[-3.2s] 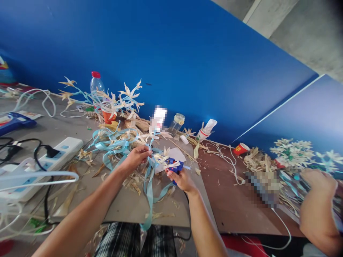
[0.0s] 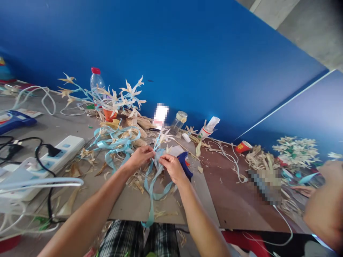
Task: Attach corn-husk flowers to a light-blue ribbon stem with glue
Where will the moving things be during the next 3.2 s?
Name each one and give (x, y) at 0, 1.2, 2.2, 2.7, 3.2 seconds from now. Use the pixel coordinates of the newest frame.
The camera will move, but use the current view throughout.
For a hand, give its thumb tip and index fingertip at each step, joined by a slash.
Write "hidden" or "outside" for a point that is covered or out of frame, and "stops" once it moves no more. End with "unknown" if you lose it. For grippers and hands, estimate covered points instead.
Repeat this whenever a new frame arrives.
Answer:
right hand: (158, 159)/(159, 161) (158, 166)/(157, 168) (157, 166)/(158, 167) stops

